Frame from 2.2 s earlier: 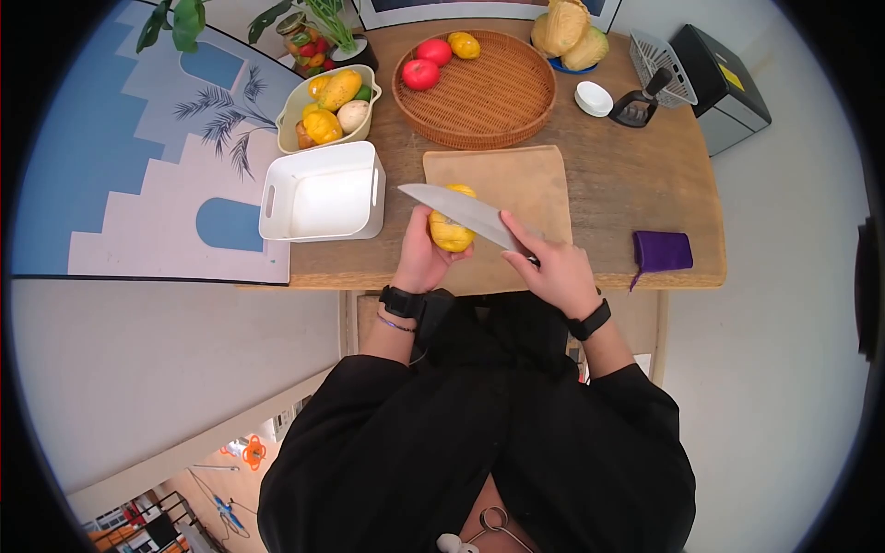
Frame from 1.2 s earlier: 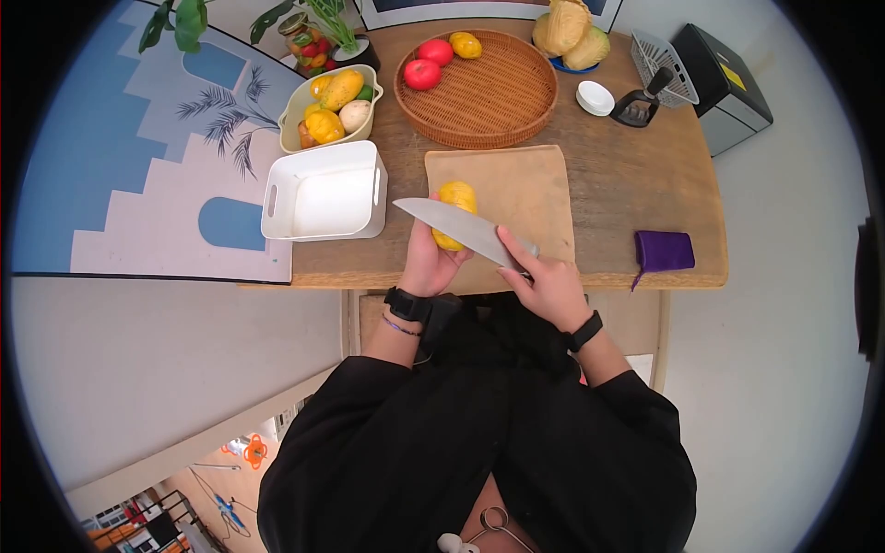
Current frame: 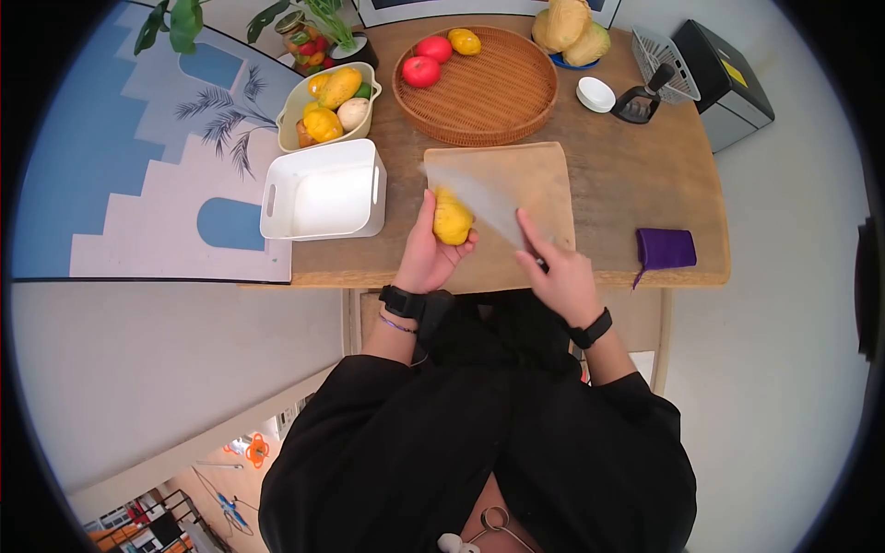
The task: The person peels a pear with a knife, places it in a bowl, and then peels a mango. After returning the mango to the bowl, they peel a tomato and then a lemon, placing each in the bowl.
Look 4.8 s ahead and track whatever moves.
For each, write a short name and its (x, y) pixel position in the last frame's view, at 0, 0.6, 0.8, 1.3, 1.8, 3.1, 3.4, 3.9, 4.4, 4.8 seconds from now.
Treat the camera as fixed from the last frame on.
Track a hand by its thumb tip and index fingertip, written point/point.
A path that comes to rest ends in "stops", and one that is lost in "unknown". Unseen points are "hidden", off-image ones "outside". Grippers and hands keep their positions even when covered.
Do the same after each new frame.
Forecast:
large kitchen knife: (488, 207) (510, 185) (468, 234) (476, 218) (463, 243) (451, 245) (499, 190) (463, 249) (523, 186) (465, 253)
right hand: (520, 252)/(528, 207) (529, 237)/(540, 192) (507, 277)/(506, 233) (509, 260)/(511, 216) (503, 280)/(500, 237) (492, 282)/(485, 240) (518, 241)/(522, 198) (504, 285)/(497, 246) (546, 236)/(553, 201) (504, 291)/(498, 250)

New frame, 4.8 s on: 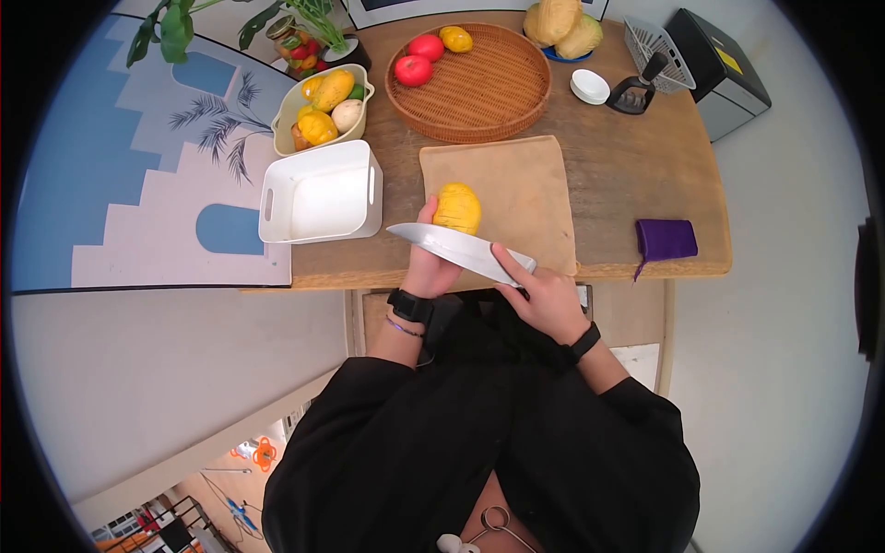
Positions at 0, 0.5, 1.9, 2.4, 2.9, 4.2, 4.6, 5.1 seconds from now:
large kitchen knife: (462, 250) (493, 199) (467, 239) (484, 217) (499, 202) (466, 246) (482, 211) (458, 253)
right hand: (502, 287)/(495, 246) (523, 246)/(526, 202) (508, 276)/(501, 234) (523, 267)/(521, 222) (523, 246)/(523, 202) (509, 282)/(500, 240) (514, 258)/(511, 214) (505, 287)/(491, 247)

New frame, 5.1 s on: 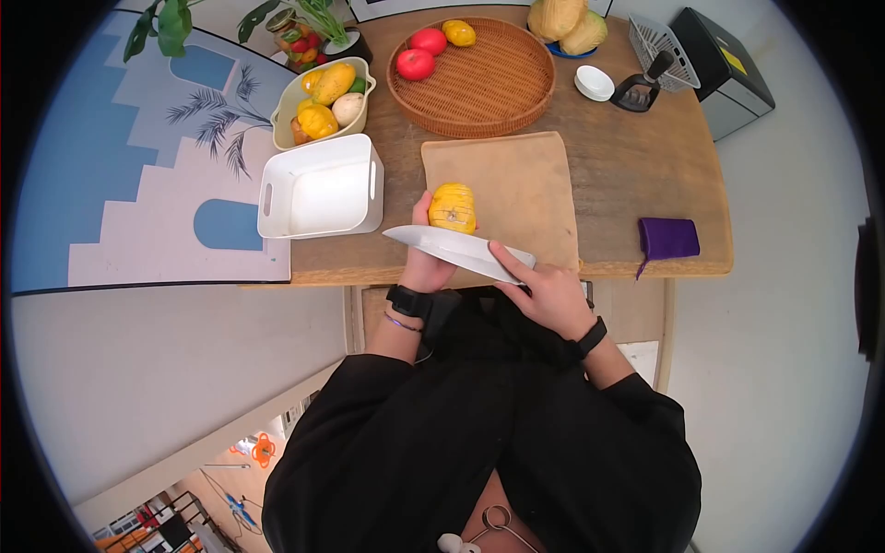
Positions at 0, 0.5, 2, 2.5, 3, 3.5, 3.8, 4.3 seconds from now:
large kitchen knife: (460, 250) (503, 202) (513, 188) (478, 229) (477, 233) (480, 215) (502, 192) (471, 239)
right hand: (508, 285)/(495, 244) (529, 248)/(534, 209) (534, 240)/(542, 200) (511, 272)/(511, 231) (515, 270)/(515, 228) (518, 252)/(514, 212) (524, 235)/(527, 192) (512, 275)/(507, 233)

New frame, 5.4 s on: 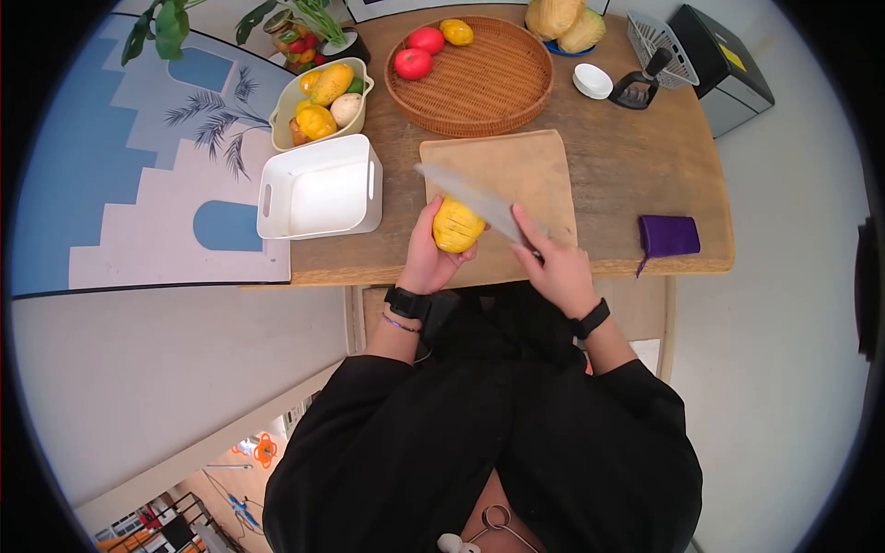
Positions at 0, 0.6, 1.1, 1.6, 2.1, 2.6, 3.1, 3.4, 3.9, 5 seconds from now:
large kitchen knife: (484, 205) (464, 242) (487, 210) (508, 186) (471, 236) (494, 205) (496, 206) (498, 211) (480, 219) (511, 201)
yellow mango with scored skin: (459, 221) (456, 206) (451, 214) (461, 216) (464, 203) (458, 216) stops
right hand: (516, 252)/(516, 210) (505, 279)/(499, 238) (522, 255)/(526, 211) (532, 235)/(536, 193) (515, 271)/(506, 232) (526, 253)/(529, 208) (523, 255)/(519, 213) (529, 250)/(532, 207) (515, 257)/(513, 216) (535, 250)/(540, 210)

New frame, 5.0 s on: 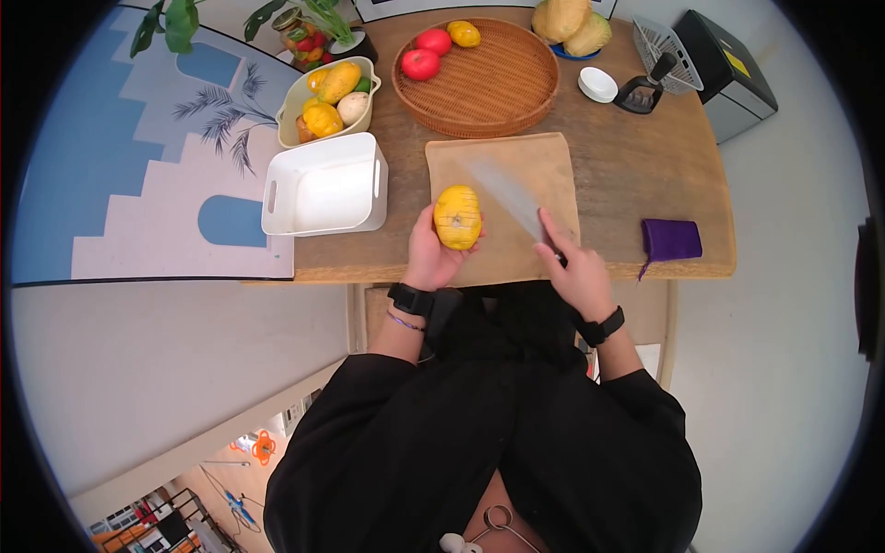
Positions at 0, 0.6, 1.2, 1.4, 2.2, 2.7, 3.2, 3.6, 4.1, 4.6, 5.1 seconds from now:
large kitchen knife: (516, 202) (516, 206) (526, 208) (559, 187) (595, 217) (606, 199) (622, 265) (624, 263) (623, 265) (544, 258) (546, 259)
yellow mango with scored skin: (458, 217) (456, 220) (456, 212) (443, 197) (298, 93) (297, 104) stops
red tomato: (420, 64) (420, 64) (420, 64) (420, 64) (420, 64) (420, 64) (428, 55) (486, 61) (502, 223) (473, 218) (470, 221)
left hand: (434, 199)/(468, 201) (429, 198)/(466, 203) (432, 194)/(467, 199) (425, 181)/(447, 180) (294, 89)/(274, 89) (386, 59)/(379, 50) (437, 68)/(419, 46) (499, 80)/(474, 43) (514, 244)/(489, 188) (493, 255)/(463, 182) (456, 220)/(467, 190)
right hand: (539, 250)/(544, 211) (535, 247)/(538, 209) (539, 257)/(548, 219) (570, 240)/(586, 205) (598, 261)/(615, 231) (607, 244)/(622, 220) (620, 305)/(632, 284) (621, 304)/(632, 284) (615, 301)/(631, 280) (576, 304)/(574, 267) (574, 304)/(577, 264)

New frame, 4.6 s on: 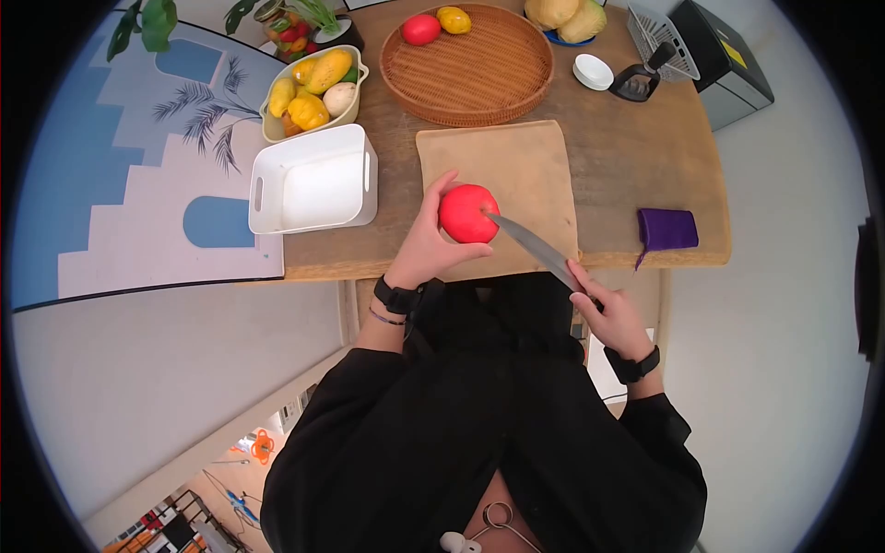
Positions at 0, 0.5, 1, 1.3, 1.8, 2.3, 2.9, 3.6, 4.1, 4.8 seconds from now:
large kitchen knife: (542, 252) (544, 253) (541, 251) (538, 254) (535, 255) (519, 267) (502, 260) (483, 267) (480, 273) (476, 272)
red tomato: (469, 213) (466, 216) (465, 216) (460, 220) (459, 223) (474, 234) (491, 247) (486, 248) (485, 248) (496, 259)
left hand: (491, 251)/(457, 175) (452, 216)/(462, 183) (439, 208)/(477, 195) (425, 194)/(468, 192) (422, 205)/(470, 202) (440, 207)/(477, 225) (466, 217)/(503, 239) (457, 212)/(493, 235) (477, 244)/(492, 231) (480, 229)/(496, 251)
right hand: (575, 298)/(573, 261) (573, 298)/(576, 258) (571, 298)/(576, 256) (566, 299)/(571, 259) (565, 300)/(570, 259) (550, 305)/(553, 264) (538, 297)/(536, 253) (525, 301)/(518, 256) (521, 302)/(515, 259) (516, 303)/(511, 258)

